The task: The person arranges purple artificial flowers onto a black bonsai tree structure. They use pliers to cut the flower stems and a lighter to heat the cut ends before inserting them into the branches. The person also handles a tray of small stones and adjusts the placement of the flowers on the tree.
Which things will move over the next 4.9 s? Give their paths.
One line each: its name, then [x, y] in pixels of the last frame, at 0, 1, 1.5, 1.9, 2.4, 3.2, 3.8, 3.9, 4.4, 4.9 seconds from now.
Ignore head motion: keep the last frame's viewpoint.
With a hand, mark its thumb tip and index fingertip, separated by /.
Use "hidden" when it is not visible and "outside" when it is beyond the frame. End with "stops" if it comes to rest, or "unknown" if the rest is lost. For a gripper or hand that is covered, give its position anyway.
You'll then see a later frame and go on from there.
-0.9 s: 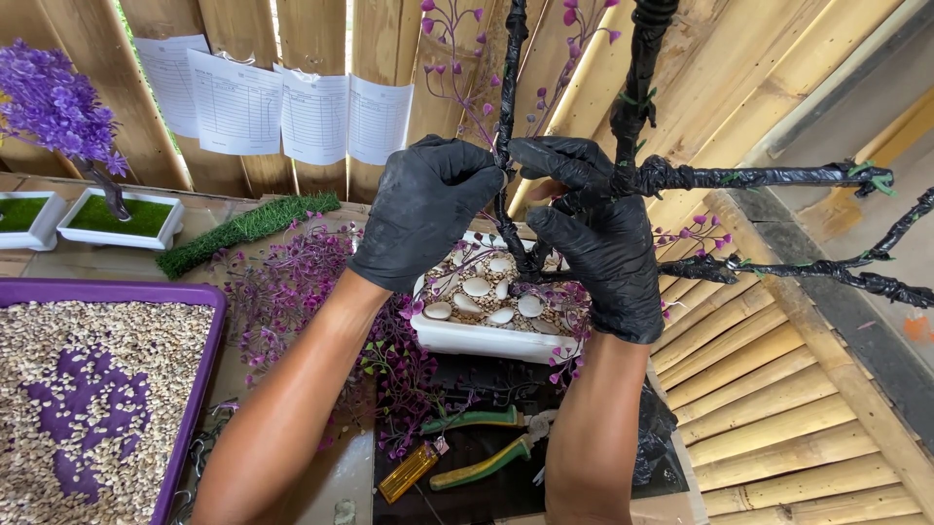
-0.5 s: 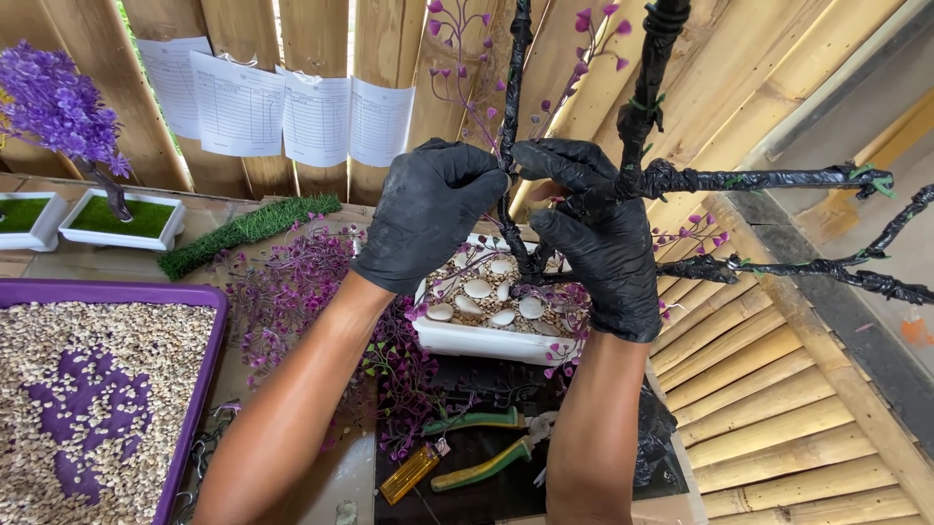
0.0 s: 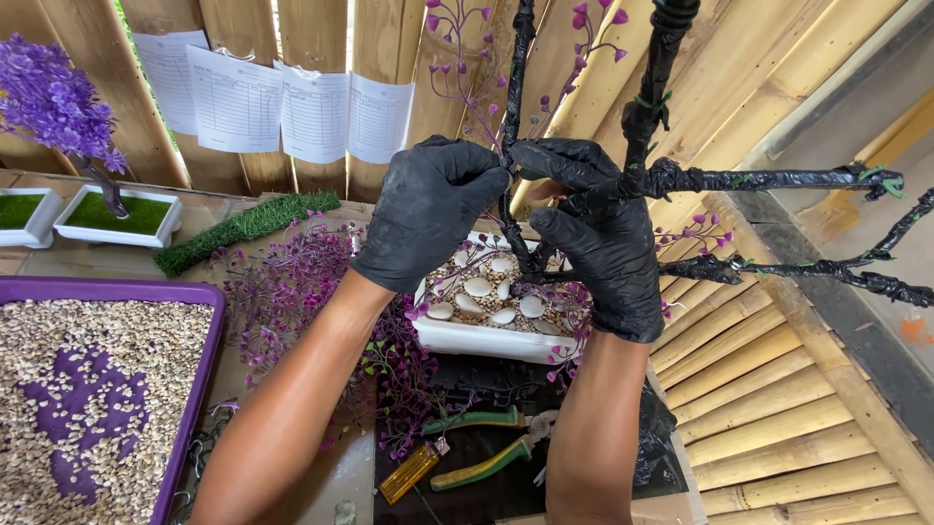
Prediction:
left hand: [505, 169]/[506, 165] [505, 160]/[508, 174] [515, 162]/[506, 177] [510, 156]/[502, 180] [510, 168]/[496, 188] [521, 189]/[507, 154] [486, 144]/[473, 155] [476, 140]/[466, 157] [448, 126]/[449, 149] [435, 121]/[437, 139]
right hand: [509, 204]/[519, 153] [509, 200]/[527, 140] [523, 203]/[539, 134] [530, 198]/[543, 122] [506, 205]/[533, 141] [507, 206]/[532, 140] [513, 205]/[541, 140] [509, 207]/[535, 134] [516, 206]/[541, 135] [508, 205]/[536, 127]

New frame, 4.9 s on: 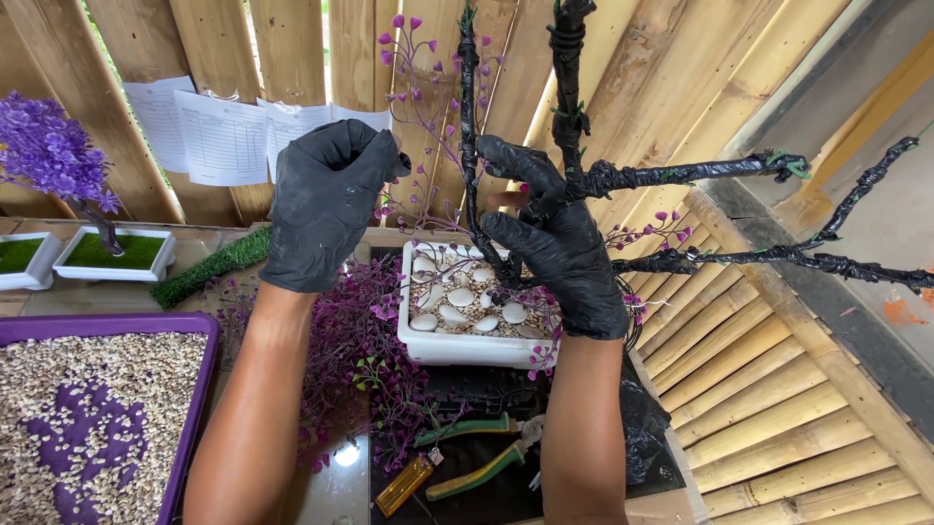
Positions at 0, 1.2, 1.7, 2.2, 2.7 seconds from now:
left hand: [396, 144]/[402, 159] [321, 119]/[332, 127] [35, 4]/[65, 44] [333, 240]/[330, 257] [390, 217]/[439, 175]
right hand: [470, 215]/[488, 143] [531, 227]/[553, 139] [587, 248]/[621, 160] [585, 231]/[604, 164] [649, 363]/[671, 293]

